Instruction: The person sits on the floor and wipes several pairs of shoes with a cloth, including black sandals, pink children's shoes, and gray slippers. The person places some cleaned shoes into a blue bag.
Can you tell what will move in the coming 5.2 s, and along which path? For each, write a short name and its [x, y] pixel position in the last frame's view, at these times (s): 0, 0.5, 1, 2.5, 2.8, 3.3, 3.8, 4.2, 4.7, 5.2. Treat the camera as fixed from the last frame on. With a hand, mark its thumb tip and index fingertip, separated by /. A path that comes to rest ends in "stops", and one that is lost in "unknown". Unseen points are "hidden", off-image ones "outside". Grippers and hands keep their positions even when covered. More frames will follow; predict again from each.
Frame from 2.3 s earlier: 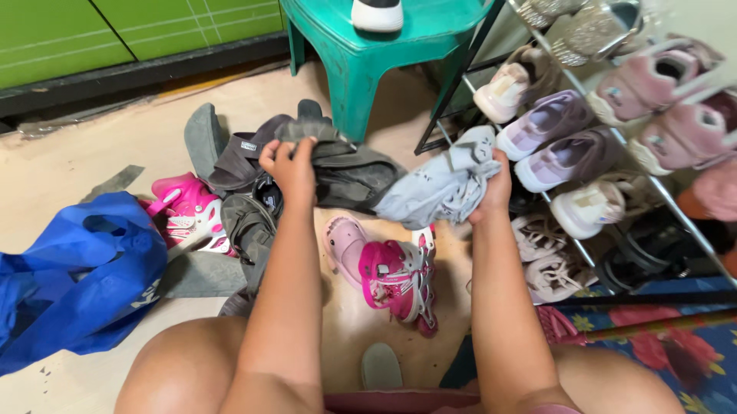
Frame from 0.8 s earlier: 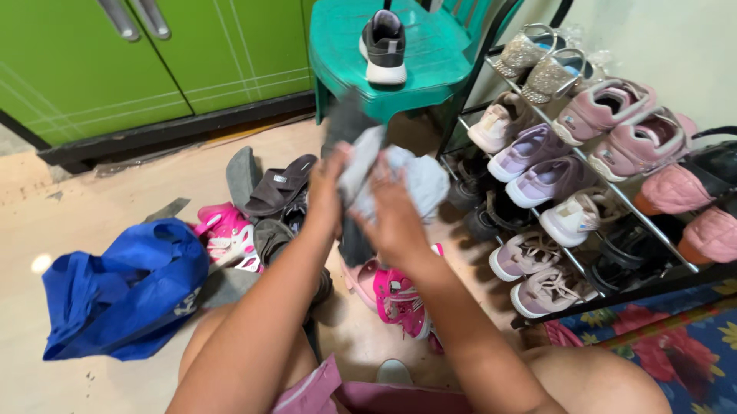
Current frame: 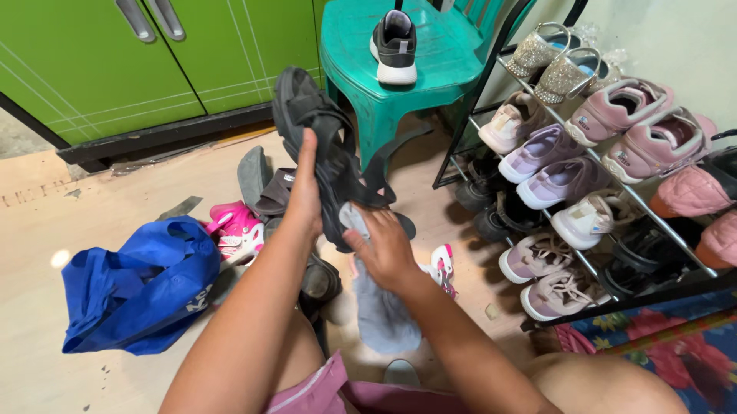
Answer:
black strappy sandal: [322, 155] [297, 138] [322, 154] [385, 201] [335, 156] [352, 211] [363, 230] [360, 214] [368, 225] [360, 219]
light gray cloth: [380, 287] [374, 256] [365, 257] hidden [382, 248] [432, 197] [418, 186] [434, 205] [416, 225] [413, 210]
left hand: [304, 133]/[352, 145] [258, 120]/[307, 116] [295, 139]/[338, 141] [384, 182]/[391, 193] [311, 135]/[354, 150] [346, 185]/[365, 198] [365, 194]/[379, 208] [355, 186]/[374, 207] [371, 208]/[377, 216] [358, 194]/[375, 206]
right hand: [352, 233]/[354, 204] [374, 217]/[373, 191] [364, 233]/[361, 218] [385, 220]/[387, 189] [376, 223]/[377, 205] [440, 174]/[452, 141] [426, 185]/[432, 171] [446, 176]/[455, 164] [422, 201]/[416, 192] [430, 196]/[425, 187]

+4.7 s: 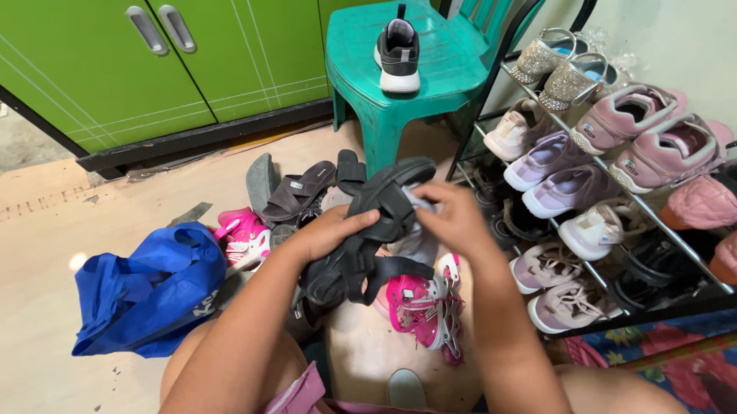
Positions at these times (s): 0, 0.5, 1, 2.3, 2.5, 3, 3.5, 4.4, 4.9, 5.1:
black strappy sandal: [368, 230] [360, 223] [360, 216] [311, 166] [332, 183] [379, 198] [404, 243] [425, 213] [439, 214] [414, 200]
light gray cloth: [417, 230] [415, 215] [417, 219] [396, 215] [394, 237] [453, 217] [444, 247] [415, 298] [430, 296] [443, 292]
left hand: [371, 213]/[379, 221] [358, 198]/[377, 210] [341, 181]/[373, 185] [254, 152]/[292, 129] [297, 168]/[332, 155] [387, 195]/[363, 147] [414, 241]/[412, 194] [391, 209]/[392, 214] [420, 215]/[424, 184] [404, 202]/[413, 177]
right hand: [423, 206]/[417, 197] [432, 201]/[427, 191] [438, 180]/[440, 144] [417, 199]/[409, 185] [381, 208]/[380, 189] [496, 163]/[486, 155] [469, 168]/[457, 161] [426, 223]/[409, 227] [477, 232]/[447, 238] [493, 220]/[459, 227]

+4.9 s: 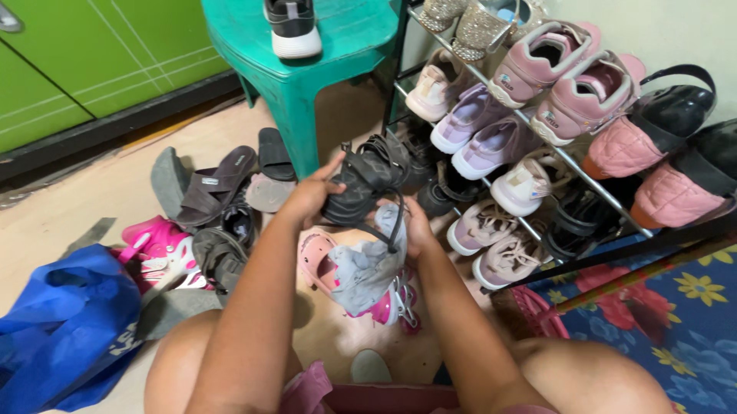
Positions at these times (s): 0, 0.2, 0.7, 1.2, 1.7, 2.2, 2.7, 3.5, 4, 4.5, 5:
black strappy sandal: [364, 181] [335, 170] [333, 184] [339, 177] [338, 139] [349, 144] [349, 142] [351, 141] [359, 148] [368, 138] [372, 140]
light gray cloth: [368, 267] [379, 261] [368, 253] [359, 243] [361, 241] [368, 248] [367, 245] [369, 238] [365, 238] [365, 232] [364, 227]
left hand: [342, 186]/[342, 152] [323, 174]/[330, 145] [300, 190]/[310, 169] [309, 181]/[323, 164] [304, 157]/[311, 137] [318, 162]/[324, 142] [320, 162]/[325, 141] [314, 157]/[322, 138] [313, 161]/[324, 148] [331, 149]/[339, 139] [339, 153]/[344, 145]
right hand: [406, 193]/[379, 204] [418, 179]/[386, 191] [402, 174]/[400, 173] [376, 147]/[377, 146] [401, 156]/[377, 178] [436, 190]/[420, 190] [433, 190]/[407, 185] [417, 160]/[395, 169] [414, 162]/[414, 169] [414, 160]/[418, 170] [421, 158]/[422, 170]

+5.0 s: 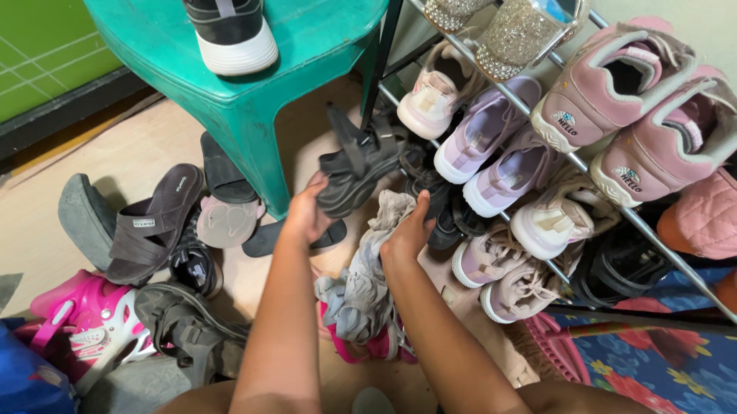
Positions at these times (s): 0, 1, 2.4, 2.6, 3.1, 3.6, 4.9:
black strappy sandal: [363, 163] [388, 149] stops
light gray cloth: [364, 276] [380, 260] [368, 282] [359, 284] [320, 298] [305, 303] [273, 367]
black strappy sandal: [190, 328] [190, 328] [190, 328] [190, 328] [190, 328] [201, 336] [279, 294]
left hand: [325, 183]/[329, 169] [363, 143]/[374, 153] [355, 194]/[357, 212] [348, 243]/[355, 252] [197, 298]/[186, 294] [213, 335]/[198, 344] [216, 321]/[130, 302]
right hand: [429, 193]/[427, 197] [413, 195]/[417, 193] [375, 212]/[387, 202] [357, 220]/[367, 207] [290, 249]/[291, 251] [272, 263]/[273, 258] [341, 213]/[304, 202]

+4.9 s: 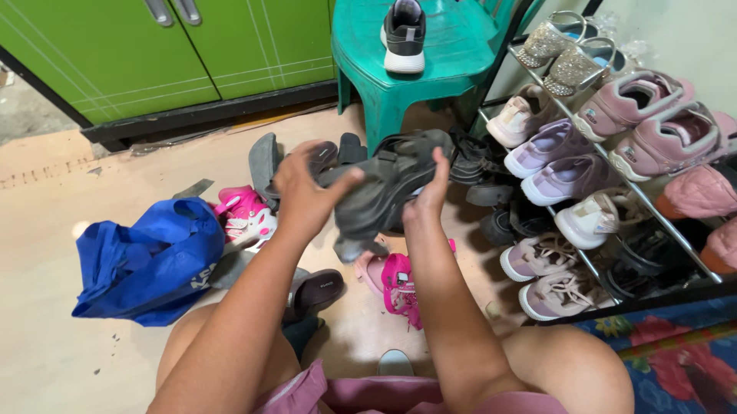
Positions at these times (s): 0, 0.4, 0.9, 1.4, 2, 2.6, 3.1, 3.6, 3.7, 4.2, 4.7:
light gray cloth: [363, 245] [402, 207] [364, 191] [391, 150] [359, 222] [364, 162] [419, 194] [343, 174] [346, 166] [414, 217] [417, 194]
black strappy sandal: [389, 184] [386, 166] [338, 129] [332, 140] [315, 150] [364, 208] [338, 165] [327, 192] [340, 204] [365, 195] [360, 188]
left hand: [357, 176]/[318, 154] [350, 170]/[365, 183] [320, 139]/[341, 146] [293, 132]/[348, 130] [304, 129]/[286, 153] [367, 234]/[368, 198] [336, 240]/[329, 157] [341, 226]/[348, 200] [339, 238]/[351, 192] [346, 228]/[355, 181] [328, 175]/[352, 198]
right hand: [440, 149]/[418, 142] [429, 148]/[438, 137] [343, 187]/[367, 143] [364, 181]/[377, 144] [372, 193]/[366, 179] [363, 182]/[354, 160] [457, 135]/[465, 109] [331, 209]/[318, 183] [347, 192]/[338, 169] [452, 150]/[443, 126] [439, 149]/[428, 140]

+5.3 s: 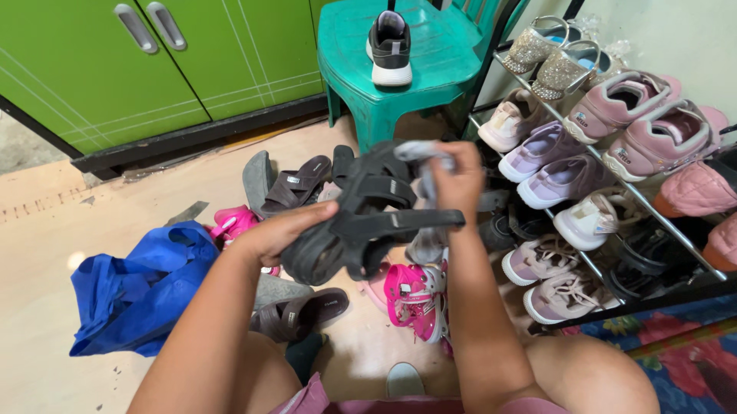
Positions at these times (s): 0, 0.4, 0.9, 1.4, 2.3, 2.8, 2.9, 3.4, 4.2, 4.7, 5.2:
light gray cloth: [426, 195] [420, 200] [351, 240] [383, 210] [368, 177] [358, 266] [364, 244] [392, 255] [407, 217] [396, 231] [384, 254]
black strappy sandal: [355, 216] [327, 161] [326, 154] [288, 143] [344, 169] [356, 171] [323, 151] [348, 167] [320, 158] [378, 197] [378, 196]
left hand: [332, 206]/[353, 216] [292, 156]/[329, 166] [309, 155]/[339, 168] [253, 139]/[299, 137] [329, 181]/[336, 171] [346, 185]/[328, 156] [310, 166]/[306, 145] [319, 177]/[327, 163] [285, 169]/[309, 177] [362, 214]/[369, 182] [364, 221]/[360, 178]
right hand: [425, 162]/[427, 152] [425, 160]/[433, 148] [355, 201]/[339, 182] [436, 158]/[412, 157] [377, 175]/[370, 167] [361, 202]/[359, 180] [356, 206]/[353, 192] [370, 191]/[370, 181] [412, 161]/[415, 154] [410, 164]/[415, 157] [401, 178]/[406, 178]

